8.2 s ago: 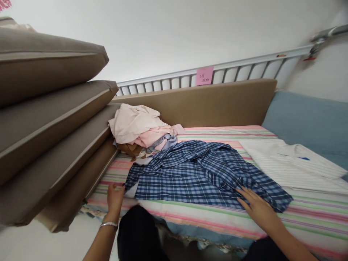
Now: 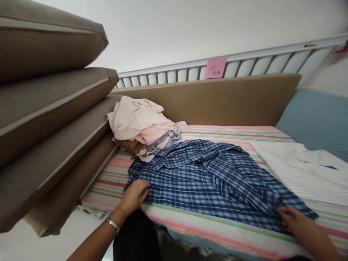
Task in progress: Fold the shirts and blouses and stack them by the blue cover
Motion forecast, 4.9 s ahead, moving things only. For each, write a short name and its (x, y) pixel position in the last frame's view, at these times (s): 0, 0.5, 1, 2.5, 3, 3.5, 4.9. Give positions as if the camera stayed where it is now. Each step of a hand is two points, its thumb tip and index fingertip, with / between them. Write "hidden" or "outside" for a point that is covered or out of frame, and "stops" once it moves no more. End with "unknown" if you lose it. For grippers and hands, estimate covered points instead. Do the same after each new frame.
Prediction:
blue plaid shirt: (207, 181) (204, 180) (201, 180) (210, 173) (199, 177) (203, 180) (196, 180)
left hand: (144, 187)/(147, 180) (141, 196)/(149, 187) (140, 201)/(147, 193) (190, 131)/(189, 129) unknown

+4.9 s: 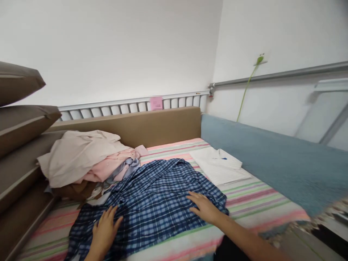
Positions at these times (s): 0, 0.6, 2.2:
blue plaid shirt: (153, 203) (155, 196) (158, 190)
left hand: (118, 216)/(117, 206) (111, 193)/(112, 185) (110, 167)/(110, 168)
right hand: (190, 207)/(185, 197) (138, 190)/(131, 180) (167, 124)/(165, 120)

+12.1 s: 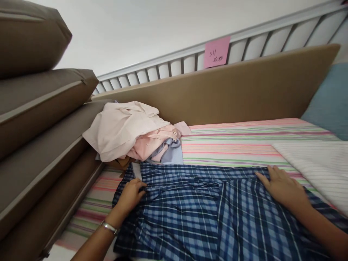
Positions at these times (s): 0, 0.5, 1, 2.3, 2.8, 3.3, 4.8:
blue plaid shirt: (207, 210) (207, 210) (208, 208) (198, 199) (198, 199) (188, 211) (187, 211)
left hand: (143, 190)/(146, 186) (138, 187)/(141, 190) (145, 167)/(148, 164) unknown

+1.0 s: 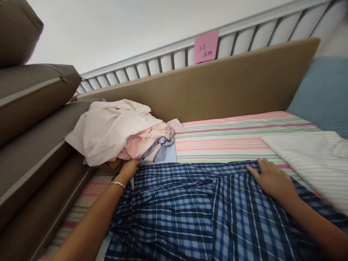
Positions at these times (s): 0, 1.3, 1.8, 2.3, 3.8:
blue plaid shirt: (202, 207) (192, 198) (192, 198) (183, 212) (183, 210)
right hand: (249, 167)/(258, 159) (249, 162)/(259, 156) outside outside (208, 195)/(202, 196)

